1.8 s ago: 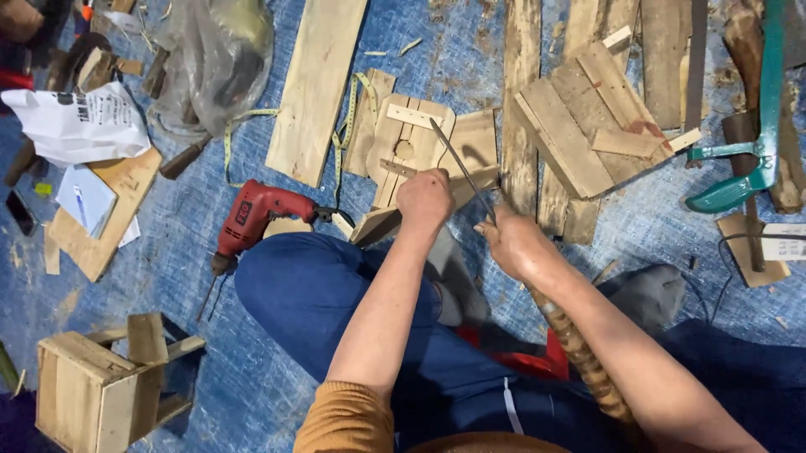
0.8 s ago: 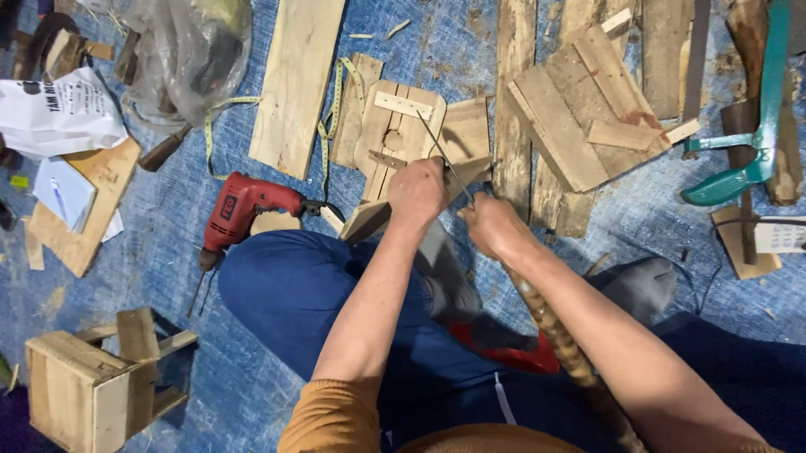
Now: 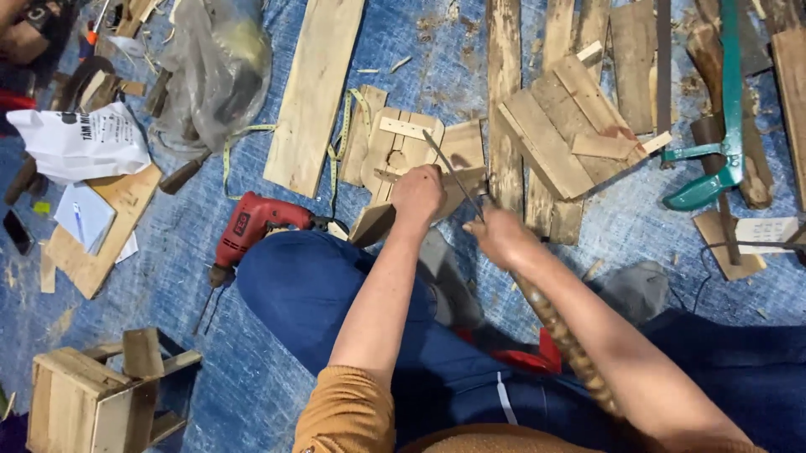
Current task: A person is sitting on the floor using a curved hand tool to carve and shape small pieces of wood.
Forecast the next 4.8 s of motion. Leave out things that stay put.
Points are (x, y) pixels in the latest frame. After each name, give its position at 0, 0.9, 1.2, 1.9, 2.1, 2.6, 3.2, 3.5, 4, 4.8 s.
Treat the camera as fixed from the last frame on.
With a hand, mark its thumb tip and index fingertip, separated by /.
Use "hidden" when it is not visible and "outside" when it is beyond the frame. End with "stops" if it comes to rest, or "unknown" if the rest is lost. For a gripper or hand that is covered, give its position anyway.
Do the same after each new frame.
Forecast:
curved billhook knife with wooden handle: (474, 204) (476, 221) (475, 220) (453, 196) (469, 198) (471, 219) (459, 192) (457, 194) (481, 208) (462, 215)
thin wooden board with notched end: (438, 201) (431, 201) (433, 199) (429, 205) (424, 203) (430, 200) (424, 212) (424, 213) (428, 208) (430, 202)
left hand: (430, 179)/(433, 186) (429, 181)/(427, 183) (427, 181)/(428, 185) (430, 183)/(436, 191) (429, 185)/(433, 192) (422, 181)/(428, 189) (435, 193)/(440, 197) (438, 196)/(442, 201) (421, 186)/(427, 187) (417, 185)/(421, 185)
right hand: (467, 225)/(482, 209) (473, 239)/(483, 251) (469, 237)/(478, 249) (455, 216)/(465, 219) (456, 214)/(463, 225) (466, 237)/(476, 249) (453, 213)/(455, 219) (461, 219)/(466, 225) (477, 227)/(486, 237) (470, 238)/(480, 228)

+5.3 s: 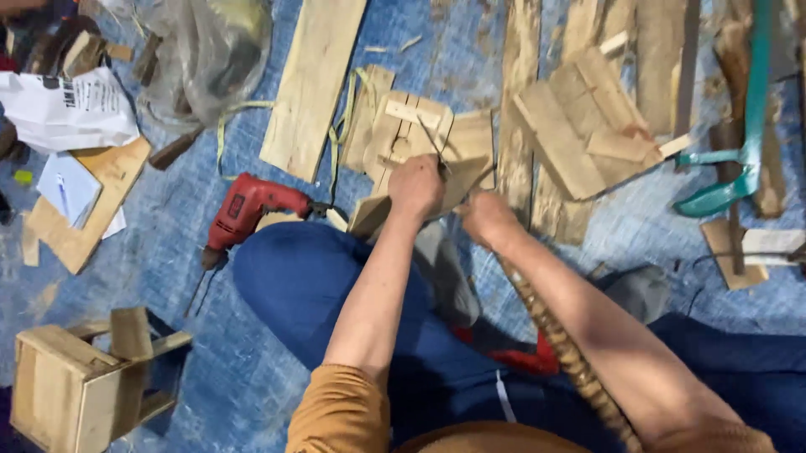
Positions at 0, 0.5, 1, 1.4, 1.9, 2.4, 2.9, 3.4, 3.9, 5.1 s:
curved billhook knife with wooden handle: (456, 189) (470, 201) (460, 197) (469, 194) (474, 208) (469, 196) (482, 192) (484, 207) (475, 195) (484, 204)
left hand: (428, 170)/(434, 172) (428, 168)/(432, 172) (419, 167)/(423, 170) (427, 173)/(434, 179) (432, 167)/(435, 171) (430, 161)/(433, 166) (450, 171)/(452, 181) (435, 167)/(438, 167) stops
right hand: (468, 213)/(475, 212) (472, 225)/(480, 226) (466, 222)/(475, 218) (458, 212)/(463, 225) (474, 232)/(488, 234) (477, 217)/(483, 225) (466, 203)/(474, 218) (493, 243)/(498, 244) (483, 222)/(486, 226) (490, 227)/(499, 217)

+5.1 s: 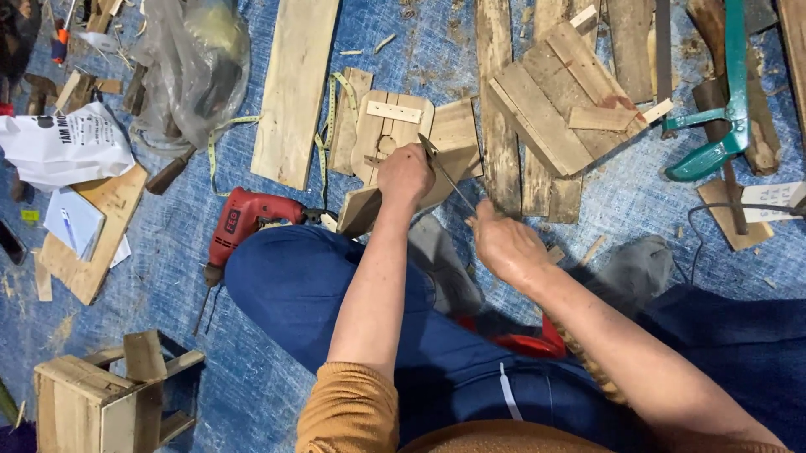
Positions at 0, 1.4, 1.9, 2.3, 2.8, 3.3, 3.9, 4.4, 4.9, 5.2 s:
curved billhook knife with wooden handle: (465, 200) (469, 198) (465, 192) (482, 194) (489, 201) (492, 209) (506, 218) (567, 207) (544, 191) (512, 191)
thin wooden board with notched end: (424, 189) (409, 189) (428, 185) (446, 169) (485, 161) (498, 162) (504, 159) (485, 166) stops
left hand: (415, 165)/(417, 166) (419, 164)/(423, 169) (421, 161)/(426, 166) (445, 167)/(440, 167) (470, 174)/(469, 175) (473, 177)/(474, 172) (480, 181)/(478, 176) (455, 175)/(455, 166) (462, 164)/(463, 148) (467, 171)/(467, 160)
right hand: (473, 222)/(482, 211) (475, 221)/(487, 210) (462, 210)/(472, 206) (482, 214)/(489, 212) (500, 230)/(513, 225) (500, 240)/(510, 234) (506, 255)/(521, 243) (552, 221)/(547, 236) (543, 206)/(536, 221) (509, 206)/(516, 222)

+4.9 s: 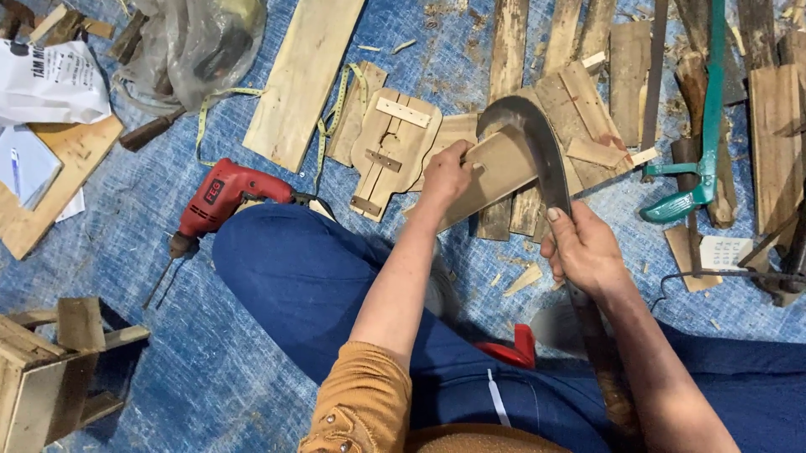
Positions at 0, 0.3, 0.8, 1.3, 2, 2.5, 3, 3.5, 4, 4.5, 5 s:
curved billhook knife with wooden handle: (557, 198) (525, 194) (510, 196) (514, 200) (507, 190) (500, 180) (503, 182) (518, 181) (531, 187) (516, 198) (530, 201)
thin wooden board with notched end: (486, 172) (488, 174) (489, 175) (487, 179) (488, 180) (484, 175) (485, 176) (486, 165) (457, 177) (462, 183) (474, 177)
left hand: (469, 166)/(472, 151) (473, 173)/(473, 163) (474, 175)/(476, 167) (471, 175)/(474, 172) (469, 177)/(473, 177) (464, 171)/(465, 173) (465, 172)/(465, 172) (478, 168)/(471, 161) (451, 184)/(440, 186) (469, 186)/(430, 169) (443, 165)/(423, 118)
right hand: (554, 211)/(542, 225) (520, 207)/(522, 224) (504, 213)/(511, 228) (509, 214)/(517, 229) (502, 207)/(513, 215) (493, 195)/(502, 205) (498, 195)/(501, 207) (514, 189)/(508, 204) (513, 207)/(528, 206) (512, 219)/(522, 214) (520, 220)/(526, 217)

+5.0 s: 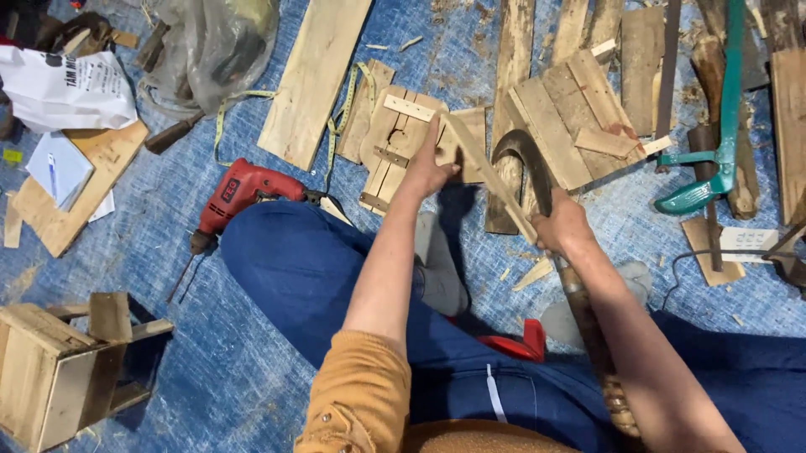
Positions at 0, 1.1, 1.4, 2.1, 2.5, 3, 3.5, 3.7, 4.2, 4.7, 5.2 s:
curved billhook knife with wooden handle: (544, 198) (539, 193) (546, 197) (555, 205) (500, 225) (515, 223) (489, 207) (477, 167) (543, 210) (526, 216) (485, 210)
thin wooden board with notched end: (486, 174) (451, 160) (455, 150) (445, 197) (408, 182) (376, 189) (384, 181) (391, 181) (446, 180) (453, 184) (438, 166)
guitar-shaped wooden piece: (398, 140) (398, 140) (398, 140) (398, 140) (398, 140) (398, 140) (393, 133) (385, 131) (406, 123) stops
flat rectangular wooden panel: (470, 136) (470, 136) (470, 136) (470, 136) (470, 136) (470, 136) (452, 121) (441, 110) (475, 90) stops
left hand: (455, 162)/(435, 115) (473, 190)/(472, 191) (471, 184)/(473, 188) (430, 189)/(440, 180) (366, 162)/(373, 152) (356, 175)/(363, 168) (371, 181)/(373, 161) (391, 182)/(383, 165) (440, 211)/(452, 190) (461, 231)/(476, 201) (433, 177)/(441, 148)
right hand: (534, 217)/(540, 213) (537, 207)/(539, 185) (537, 209)/(544, 210) (541, 221)/(536, 228) (503, 247)/(508, 238) (510, 244)/(515, 244) (500, 229)/(497, 221) (487, 190)/(485, 182) (536, 230)/(539, 225) (526, 236)/(526, 219) (500, 233)/(495, 220)

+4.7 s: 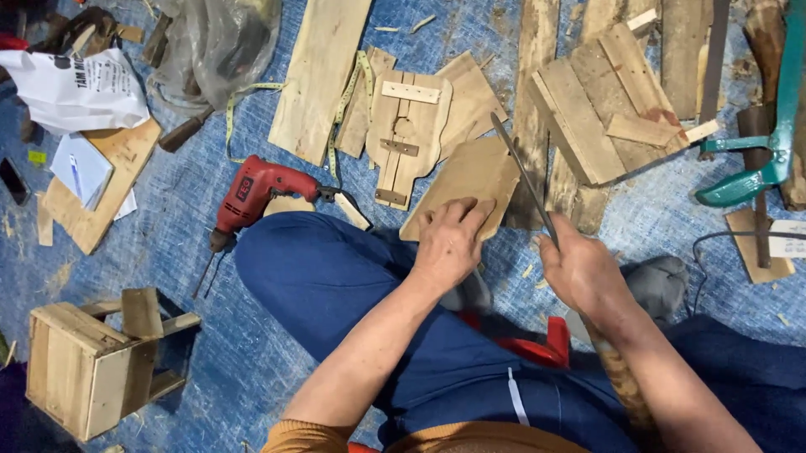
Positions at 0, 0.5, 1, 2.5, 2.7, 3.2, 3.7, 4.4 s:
curved billhook knife with wooden handle: (547, 220) (500, 217) (509, 210) (551, 218) (570, 211) (566, 207) (572, 209) (548, 210)
thin wooden board with notched end: (466, 186) (446, 171) (449, 191) (482, 156) (470, 141) (455, 156) (484, 140) (491, 153)
left hand: (476, 236)/(491, 204) (442, 183)/(449, 152) (437, 224)/(437, 211) (462, 170)/(470, 172) (465, 141)/(469, 138) (420, 171)/(425, 154) (471, 149)/(473, 144) (487, 183)/(486, 184)
right hand: (545, 243)/(547, 223) (515, 242)/(511, 226) (521, 243)/(522, 218) (552, 241)/(555, 216) (569, 231)/(570, 209) (568, 233)/(567, 206) (574, 238)/(574, 211) (555, 243)/(554, 220)

